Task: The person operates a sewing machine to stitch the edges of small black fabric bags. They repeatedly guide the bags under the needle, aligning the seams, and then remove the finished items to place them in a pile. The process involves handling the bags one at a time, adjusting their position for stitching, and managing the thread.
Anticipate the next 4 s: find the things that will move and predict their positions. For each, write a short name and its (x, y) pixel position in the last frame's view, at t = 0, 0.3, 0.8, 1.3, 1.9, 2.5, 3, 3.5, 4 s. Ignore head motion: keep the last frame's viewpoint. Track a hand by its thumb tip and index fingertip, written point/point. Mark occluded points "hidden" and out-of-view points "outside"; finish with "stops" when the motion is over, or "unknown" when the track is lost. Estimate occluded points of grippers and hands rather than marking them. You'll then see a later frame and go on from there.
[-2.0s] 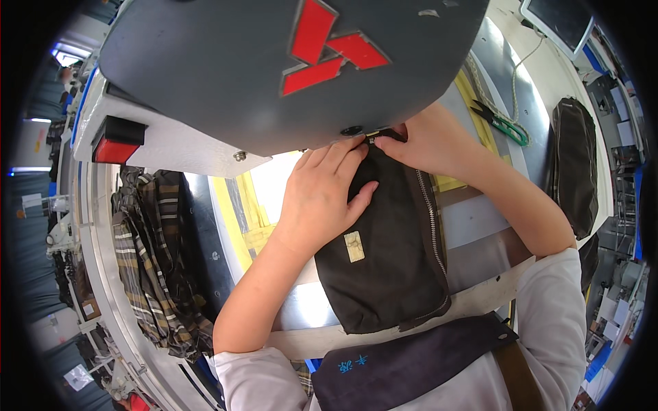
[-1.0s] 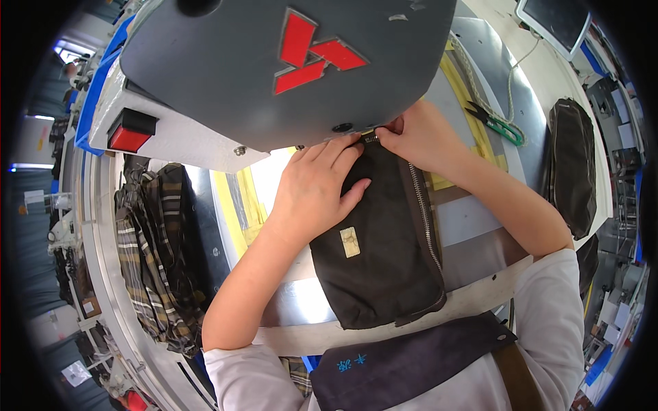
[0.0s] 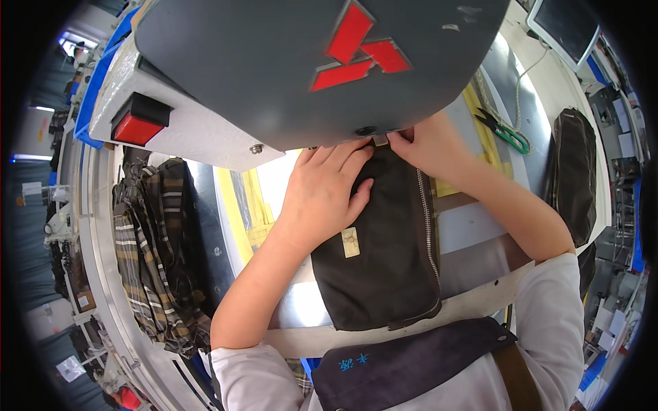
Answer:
right hand: (393, 138)/(391, 130) (391, 142)/(391, 129) (388, 141)/(383, 127) (394, 138)/(387, 129) (396, 144)/(393, 142) (401, 160)/(385, 140) stops

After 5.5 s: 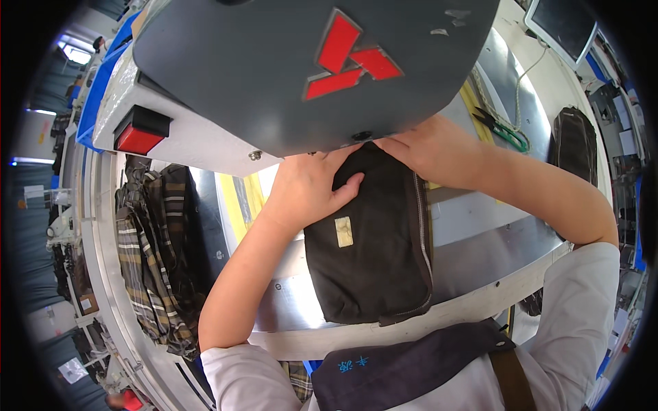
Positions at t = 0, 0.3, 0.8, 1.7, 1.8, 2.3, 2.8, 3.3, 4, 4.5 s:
black zippered fabric bag: (371, 232) (378, 240) (378, 238) (374, 232) (375, 231) (351, 251) (367, 296) (364, 295) (367, 299) (388, 308)
green thread snips: (502, 128) (502, 128) (502, 128) (502, 128) (502, 128) (502, 128) (505, 134) (402, 181) (431, 170) (431, 170)
left hand: (353, 178)/(357, 145) (358, 187)/(362, 154) (357, 184)/(360, 152) (354, 173)/(355, 144) (354, 172)/(355, 144) (347, 170)/(337, 159) (361, 242)/(363, 218) (359, 239)/(361, 222) (366, 230)/(363, 221) (381, 261)/(376, 245)
right hand: (404, 156)/(386, 138) (409, 165)/(389, 146) (409, 162)/(389, 143) (405, 153)/(386, 135) (405, 154)/(386, 135) (392, 184)/(384, 176) (510, 150)/(506, 136) (410, 188)/(418, 173) (398, 229)/(398, 209) (403, 248)/(399, 239)

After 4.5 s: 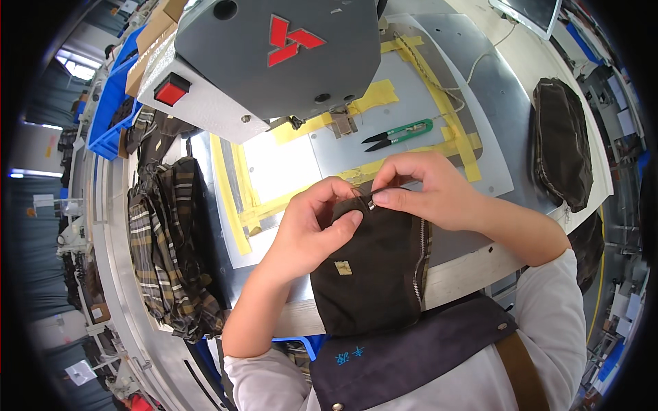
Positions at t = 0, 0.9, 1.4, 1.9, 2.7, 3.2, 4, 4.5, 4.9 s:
black zippered fabric bag: (371, 263) (376, 268) (366, 244) (366, 265) (384, 246) (391, 236) (383, 238) (386, 234) (388, 235)
green thread snips: (400, 134) (400, 134) (400, 134) (392, 138) (439, 102) stops
left hand: (360, 217)/(356, 203) (355, 232)/(347, 231) (306, 208)/(296, 217) (369, 233)/(361, 197) (348, 191)/(342, 164) (362, 197)/(362, 182) (352, 183)/(343, 177) (355, 192)/(343, 167) (350, 186)/(348, 174)
right hand: (378, 202)/(377, 198) (393, 219)/(390, 213) (376, 226)/(367, 178) (393, 155)/(386, 142) (380, 182)/(371, 165) (378, 165)/(373, 157) (386, 198)/(378, 196) (385, 175)/(381, 171) (385, 183)/(380, 182)

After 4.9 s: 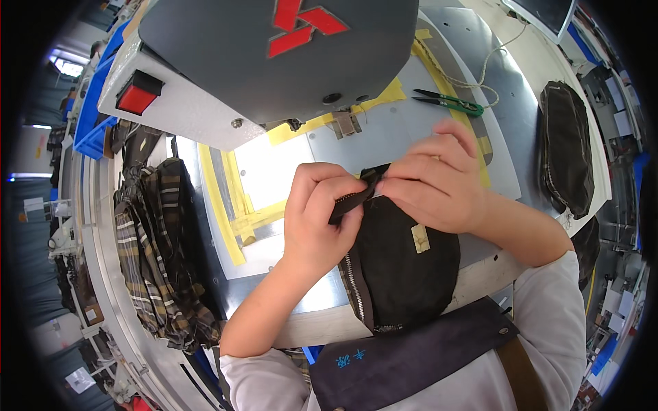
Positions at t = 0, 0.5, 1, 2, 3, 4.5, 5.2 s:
left hand: (354, 193)/(355, 183) (366, 212)/(374, 204) (358, 208)/(353, 204) (367, 203)/(358, 194) (362, 192)/(357, 185) (365, 203)/(355, 198) (369, 200)/(347, 206)
right hand: (395, 192)/(390, 192) (391, 195)/(392, 184) (393, 208)/(385, 204) (381, 207)/(380, 187) (376, 180)/(384, 168) (377, 197)/(379, 185) (372, 193)/(379, 184)

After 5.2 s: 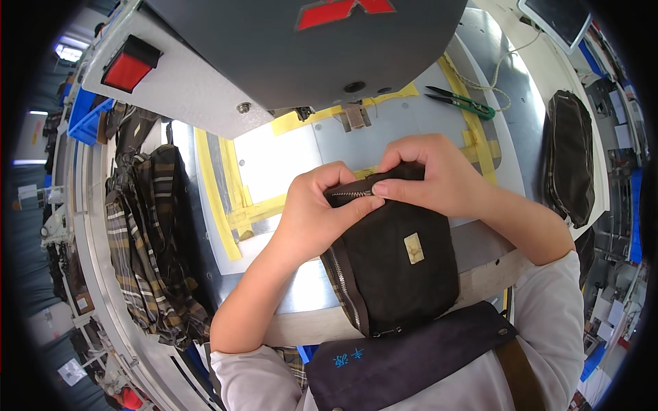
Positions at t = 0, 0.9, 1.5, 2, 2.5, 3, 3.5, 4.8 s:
black zippered fabric bag: (391, 252) (393, 249) (394, 249) (393, 233) (392, 210) (389, 209) (390, 213) (396, 211)
left hand: (377, 198)/(353, 204) (365, 189)/(360, 188) (368, 188)/(357, 190) (350, 143)/(343, 147) (341, 120)/(331, 118) (334, 132)/(344, 120) (329, 146)/(349, 128) (362, 154)/(362, 122)
right hand: (381, 191)/(387, 182) (379, 175)/(386, 173) (380, 179)/(385, 175) (374, 139)/(380, 132) (372, 112)/(374, 110) (370, 110)/(369, 105) (369, 116)/(369, 111) (366, 107)/(370, 102)

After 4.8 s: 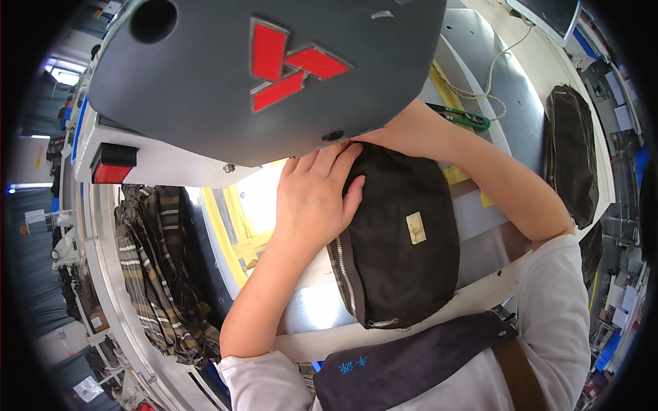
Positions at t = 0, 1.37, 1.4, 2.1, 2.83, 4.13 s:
left hand: (356, 179)/(354, 148) (347, 189)/(347, 153) (346, 188)/(346, 153) (348, 191)/(346, 155) (350, 190)/(348, 155) (347, 179)/(343, 145)
right hand: (357, 132)/(361, 126) (379, 157)/(374, 147) (378, 157)/(374, 147) (381, 157)/(377, 149) (382, 157)/(380, 149) (377, 145)/(373, 136)

